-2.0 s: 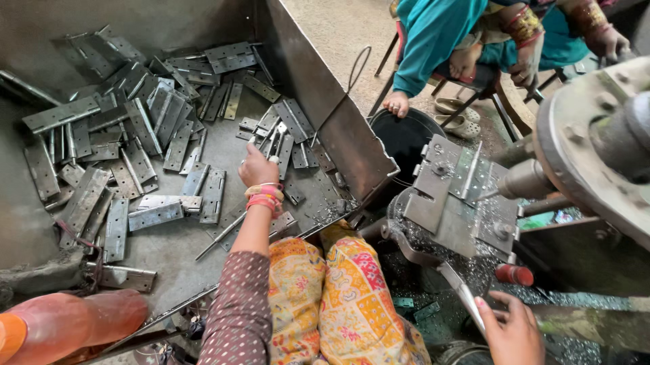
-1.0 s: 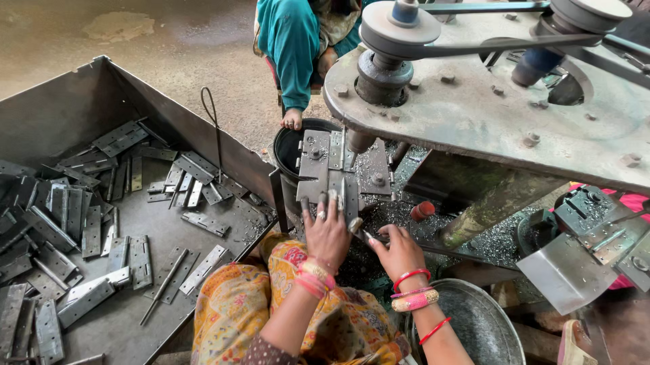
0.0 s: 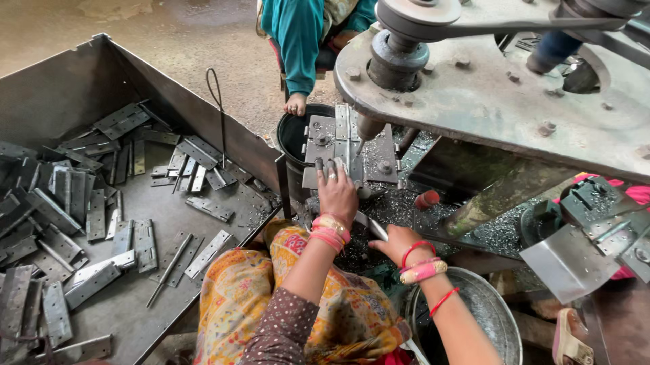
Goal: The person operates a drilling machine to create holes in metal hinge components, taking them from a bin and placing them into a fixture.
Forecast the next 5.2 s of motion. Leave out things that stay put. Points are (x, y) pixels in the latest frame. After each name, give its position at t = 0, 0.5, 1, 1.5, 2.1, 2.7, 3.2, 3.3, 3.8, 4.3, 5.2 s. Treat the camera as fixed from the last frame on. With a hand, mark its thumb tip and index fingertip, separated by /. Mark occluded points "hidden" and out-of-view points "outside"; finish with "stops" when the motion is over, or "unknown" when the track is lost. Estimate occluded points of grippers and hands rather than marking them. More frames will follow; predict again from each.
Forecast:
metal feed lever: (372, 226) (372, 231) (369, 238) (369, 243) (381, 229) (381, 229) (371, 234) (370, 247) (368, 240) stops
steel hinge: (347, 159) (348, 150) (348, 144) (348, 133) (360, 194) (334, 167) (347, 167) stops
left hand: (347, 185)/(342, 173) (346, 183)/(342, 173) (346, 179)/(343, 169) (342, 167)/(340, 164) (352, 212)/(352, 199) (345, 181)/(327, 165) (349, 188)/(342, 177) (350, 188)/(343, 183) (349, 194)/(343, 185) stops
right hand: (372, 248)/(391, 244) (371, 253)/(390, 248) (370, 267)/(388, 258) (370, 268)/(386, 265) (389, 212)/(410, 200) (387, 215)/(406, 204) (370, 245)/(389, 227) (368, 271)/(390, 262) (374, 265)/(389, 254) (371, 262)/(389, 253) (370, 259)/(385, 253)

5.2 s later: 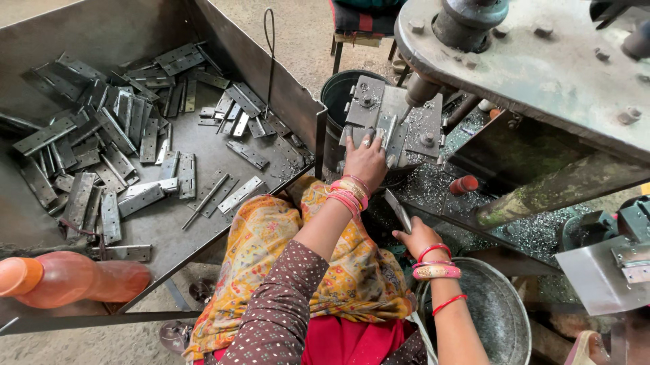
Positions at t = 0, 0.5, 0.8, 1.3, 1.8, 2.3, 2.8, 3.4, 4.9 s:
metal feed lever: (397, 210) (397, 211) (396, 211) (396, 205) (395, 211) (395, 215) (396, 223) (403, 200) (397, 201)
steel hinge: (389, 134) (391, 133) (389, 134) (388, 126) (390, 123) (393, 111) (393, 102) (395, 96) (395, 96)
steel hinge: (238, 123) (238, 123) (238, 123) (238, 123) (238, 123) (238, 123) (238, 123) (231, 116) (377, 145)
left hand: (386, 163)/(378, 151) (387, 163)/(379, 154) (388, 162)/(379, 154) (381, 149)/(378, 138) (381, 151)/(380, 138) (383, 151)/(382, 147) (386, 132)/(387, 121) (250, 135)/(238, 122) (382, 169)/(367, 147)
right hand: (394, 233)/(411, 230) (393, 232)/(408, 230) (393, 234)/(410, 233) (394, 227)/(410, 226) (394, 234)/(410, 231) (390, 241)/(409, 237) (395, 245)/(409, 245) (423, 215)/(438, 205) (400, 213)/(414, 209)

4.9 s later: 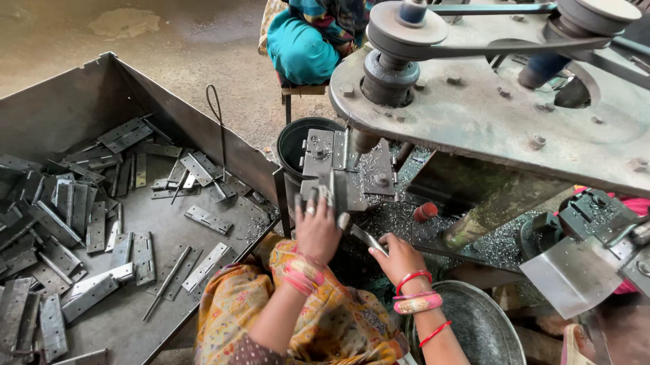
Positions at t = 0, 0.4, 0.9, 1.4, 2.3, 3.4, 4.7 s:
metal feed lever: (366, 238) (371, 239) (370, 256) (372, 238) (368, 253) (382, 241) (362, 236)
steel hinge: (336, 191) (344, 177) (348, 174) (346, 166) (346, 157) (363, 204) (346, 178)
left hand: (346, 212)/(327, 193) (347, 198)/(340, 184) (350, 192)/(344, 184) (351, 191)/(340, 178) (345, 192)/(342, 186) (352, 222)/(353, 210) (348, 200)/(341, 192)
right hand: (371, 249)/(383, 242) (372, 247)/(383, 240) (371, 279)/(386, 271) (371, 261)/(391, 259) (367, 283)/(385, 278) (387, 224)/(407, 212) (371, 249)/(386, 239)

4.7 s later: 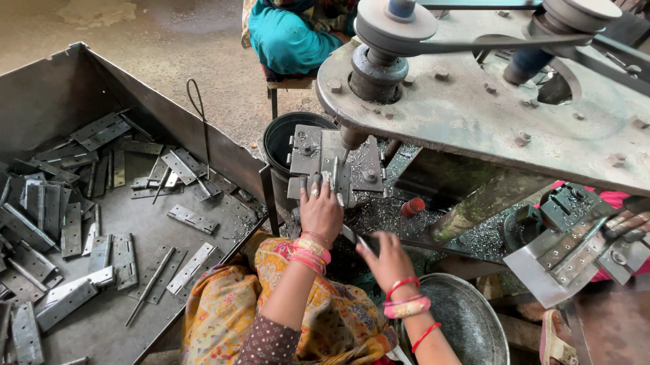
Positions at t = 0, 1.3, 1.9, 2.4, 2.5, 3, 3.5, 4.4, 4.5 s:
metal feed lever: (351, 236) (358, 246) (358, 247) (360, 238) (355, 253) (361, 242) (366, 233) (377, 228) (375, 228)
steel hinge: (335, 177) (332, 165) (332, 162) (335, 156) (333, 154) (335, 147) (333, 142) stops
steel hinge: (125, 261) (125, 261) (125, 261) (125, 261) (125, 261) (125, 261) (125, 261) (123, 244) (117, 244)
left hand: (337, 200)/(330, 191) (334, 191)/(326, 178) (336, 194)/(328, 190) (336, 186)/(330, 179) (335, 184)/(329, 179) (335, 177)/(330, 171) (251, 209)/(252, 199) (149, 253)/(125, 242) (146, 251)/(124, 240)
right hand: (360, 249)/(376, 238) (359, 263)/(378, 261) (361, 269)/(378, 262) (360, 262)/(378, 258) (356, 274)/(374, 268) (361, 267)/(381, 263) (377, 249)/(393, 246) (395, 229)/(410, 219) (393, 229)/(407, 219)

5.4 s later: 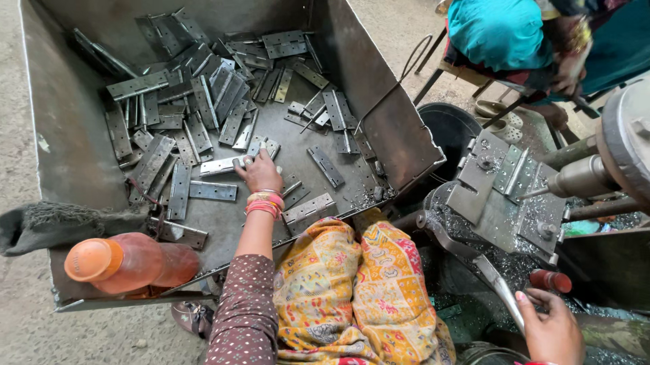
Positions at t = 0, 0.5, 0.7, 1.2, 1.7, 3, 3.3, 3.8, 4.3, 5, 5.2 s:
metal feed lever: (496, 281) (497, 280) (495, 278) (495, 279) (509, 288) (476, 293) (487, 285) (486, 279) (489, 280) (527, 302) (527, 302)
steel hinge: (223, 165) (223, 165) (220, 157) (234, 165) (447, 169) (502, 213) (511, 187) (513, 188) (518, 182) (506, 212) (515, 249)
left hand: (279, 170)/(264, 152) (274, 163)/(270, 149) (235, 159)/(235, 150) (220, 165)/(226, 161) (422, 180)/(419, 171) (477, 236)/(474, 226) (490, 215)/(485, 198) (483, 218)/(481, 211) (484, 207)/(483, 201) (471, 247)/(463, 241) (485, 261)/(489, 247)
right hand: (520, 296)/(535, 295) (521, 302)/(531, 299) (522, 300)/(531, 297) (519, 300)/(530, 298) (501, 293)/(510, 292) (450, 314)/(471, 314) (459, 303)/(478, 306) (459, 297)/(479, 306) (463, 292)/(481, 303) (508, 278)/(534, 279) (529, 285)/(552, 285)

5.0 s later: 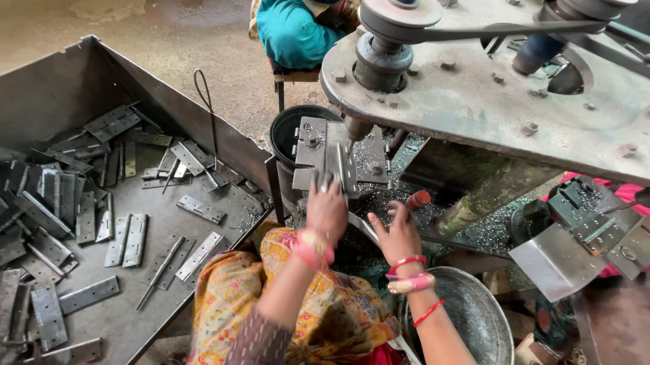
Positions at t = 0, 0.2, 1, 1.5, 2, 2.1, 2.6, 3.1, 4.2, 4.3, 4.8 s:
metal feed lever: (366, 228) (366, 228) (366, 228) (361, 249) (363, 232) (361, 249) (362, 231) (363, 229) (377, 227) stops
steel hinge: (343, 168) (351, 194) (326, 169) (341, 170) (340, 158) (339, 158) (342, 146) (339, 143) (361, 131) stops
steel hinge: (89, 294) (89, 294) (89, 294) (89, 294) (89, 294) (89, 294) (89, 294) (89, 294) (89, 294) (88, 293) (116, 311)
left hand: (341, 209)/(336, 207) (345, 215)/(344, 202) (333, 187)/(312, 172) (339, 195)/(333, 187) (341, 180)/(334, 170) (342, 180)/(333, 171) (340, 174)/(337, 167) (337, 176)/(335, 172) (129, 263)/(114, 252) (104, 279)/(95, 265) (140, 275)/(141, 268)
right hand: (371, 217)/(393, 206) (383, 213)/(402, 203) (380, 215)/(396, 206) (361, 268)/(382, 247) (363, 255)/(382, 247) (363, 266)/(381, 263) (362, 256)/(381, 253) (365, 256)/(386, 251) (393, 249)/(412, 250) stops

